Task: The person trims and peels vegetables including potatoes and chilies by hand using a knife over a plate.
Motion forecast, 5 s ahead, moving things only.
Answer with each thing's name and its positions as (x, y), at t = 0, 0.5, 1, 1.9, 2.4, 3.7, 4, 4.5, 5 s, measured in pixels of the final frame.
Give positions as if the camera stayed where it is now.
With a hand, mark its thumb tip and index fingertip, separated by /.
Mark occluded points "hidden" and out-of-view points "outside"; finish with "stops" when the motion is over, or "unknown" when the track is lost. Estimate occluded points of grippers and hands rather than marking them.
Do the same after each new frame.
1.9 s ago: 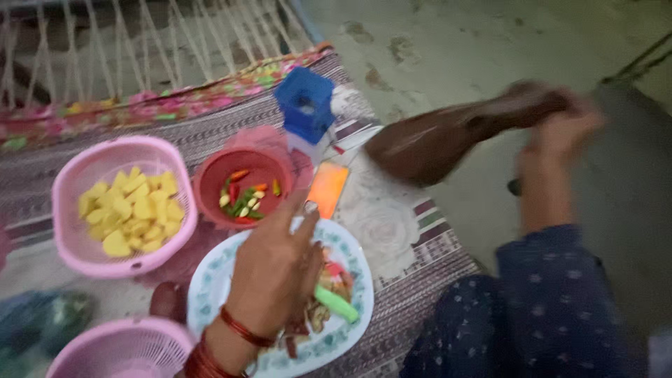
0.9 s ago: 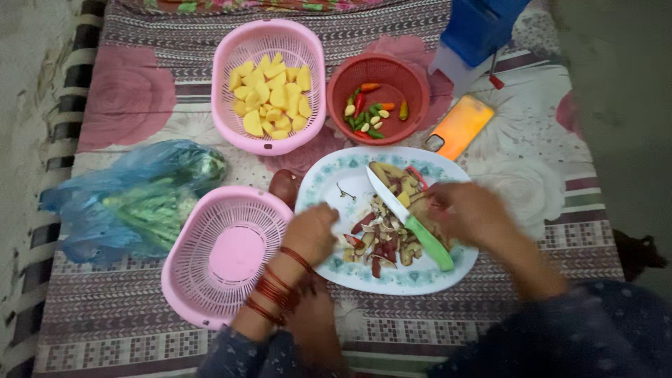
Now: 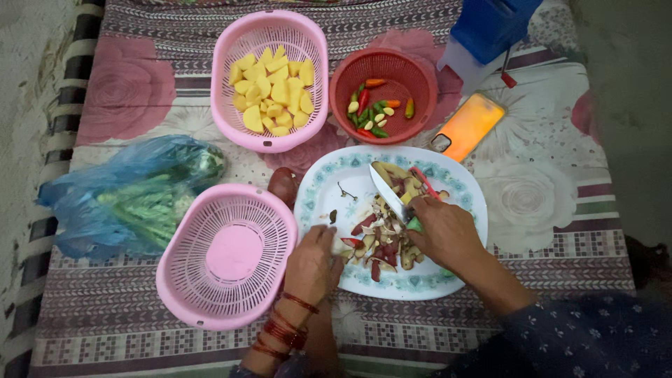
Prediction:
green-handled knife: (407, 215) (425, 194) (395, 211) (401, 219) (381, 230) (399, 213) (399, 214) (393, 209) (397, 208)
garlic bulb: hidden hidden hidden hidden (330, 234) (330, 213) (325, 216) (362, 221) (380, 218)
pile of vegetable peels: (385, 229) (390, 221) (380, 216) stops
left hand: (338, 259)/(334, 233) (364, 250)/(343, 209) (382, 237)/(361, 193) (336, 255)/(339, 225) (332, 239)/(326, 216) (322, 211)/(326, 204) (320, 205)/(318, 205) (352, 214)/(359, 212) (377, 220)/(374, 213)
right hand: (409, 235)/(417, 212) (421, 214)/(426, 197) (400, 216)/(388, 198) (399, 245)/(403, 223) (368, 248)/(362, 229) (392, 224)/(389, 208) (392, 228)/(388, 206) (386, 222)/(386, 206) (381, 232)/(387, 213)

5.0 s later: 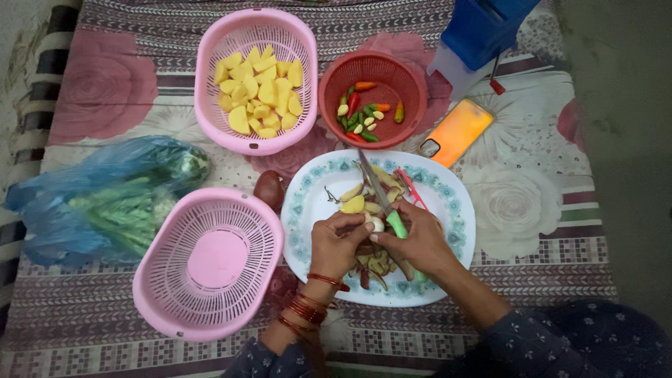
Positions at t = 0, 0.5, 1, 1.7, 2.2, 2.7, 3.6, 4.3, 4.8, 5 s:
left hand: (370, 225)/(368, 218) (367, 223)/(366, 221) (373, 225)/(373, 215) (365, 228)/(368, 229) (365, 227)/(360, 234) (370, 225)/(370, 223) (367, 227)/(366, 211) (330, 222)/(333, 222) (337, 236)/(334, 234) (341, 235)/(340, 232)
right hand: (375, 238)/(381, 218) (376, 241)/(387, 221) (381, 228)/(378, 218) (381, 228)/(383, 220) (376, 231)/(374, 224) (385, 220)/(381, 233) (386, 217)/(379, 219) (382, 224)/(374, 218) (380, 232)/(378, 218) (382, 231)/(382, 217)

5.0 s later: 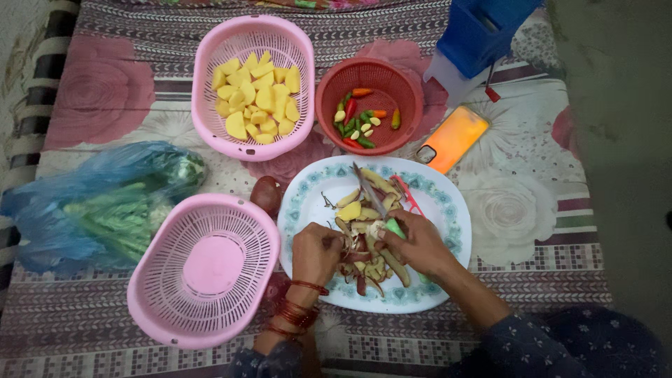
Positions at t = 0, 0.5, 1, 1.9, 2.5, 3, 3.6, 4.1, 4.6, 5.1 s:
left hand: (339, 238)/(338, 235) (358, 254)/(348, 245) (354, 248)/(338, 243) (360, 236)/(360, 226) (339, 236)/(334, 240) (370, 235)/(375, 222) (367, 224)/(367, 222) (374, 226)/(375, 223) (376, 227)/(377, 221) (337, 221)/(340, 218)
right hand: (380, 233)/(379, 219) (381, 234)/(378, 223) (379, 233)/(371, 226) (382, 227)/(377, 214) (374, 238)/(377, 216) (369, 244)/(375, 227) (373, 235)/(370, 222) (377, 235)/(379, 230) (385, 233)/(380, 223) (385, 223)/(375, 217)

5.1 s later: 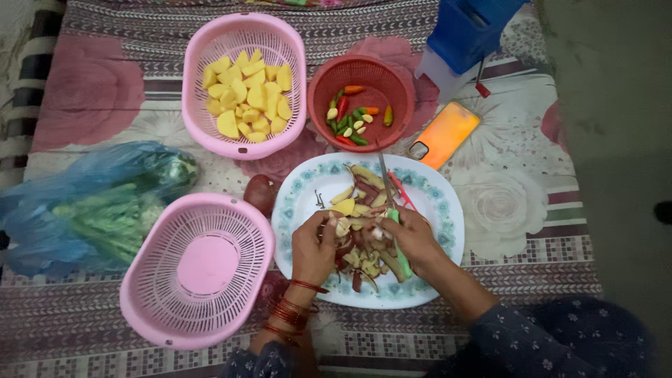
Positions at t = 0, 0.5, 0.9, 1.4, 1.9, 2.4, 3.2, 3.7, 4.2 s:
green-handled knife: (393, 211) (387, 216) (385, 216) (387, 219) (379, 223) (384, 222) (381, 223) (396, 210) (375, 229)
garlic bulb: (378, 232) (377, 230) (374, 226) (372, 227) (365, 233) (370, 234) (368, 231) (387, 221) (364, 238)
left hand: (332, 219)/(335, 216) (328, 224)/(325, 208) (368, 244)/(368, 232) (358, 248)/(354, 242) (260, 281)/(263, 274) (276, 310)/(277, 297) (265, 307)/(264, 293) (311, 278)/(311, 265) (323, 260)/(324, 250)
right hand: (380, 220)/(371, 215) (378, 225)/(363, 226) (374, 226)/(364, 224) (376, 229)/(374, 217) (363, 236)/(358, 227) (371, 235)/(365, 228) (366, 233)/(361, 226) (390, 222)/(389, 205) (369, 240)/(369, 228)

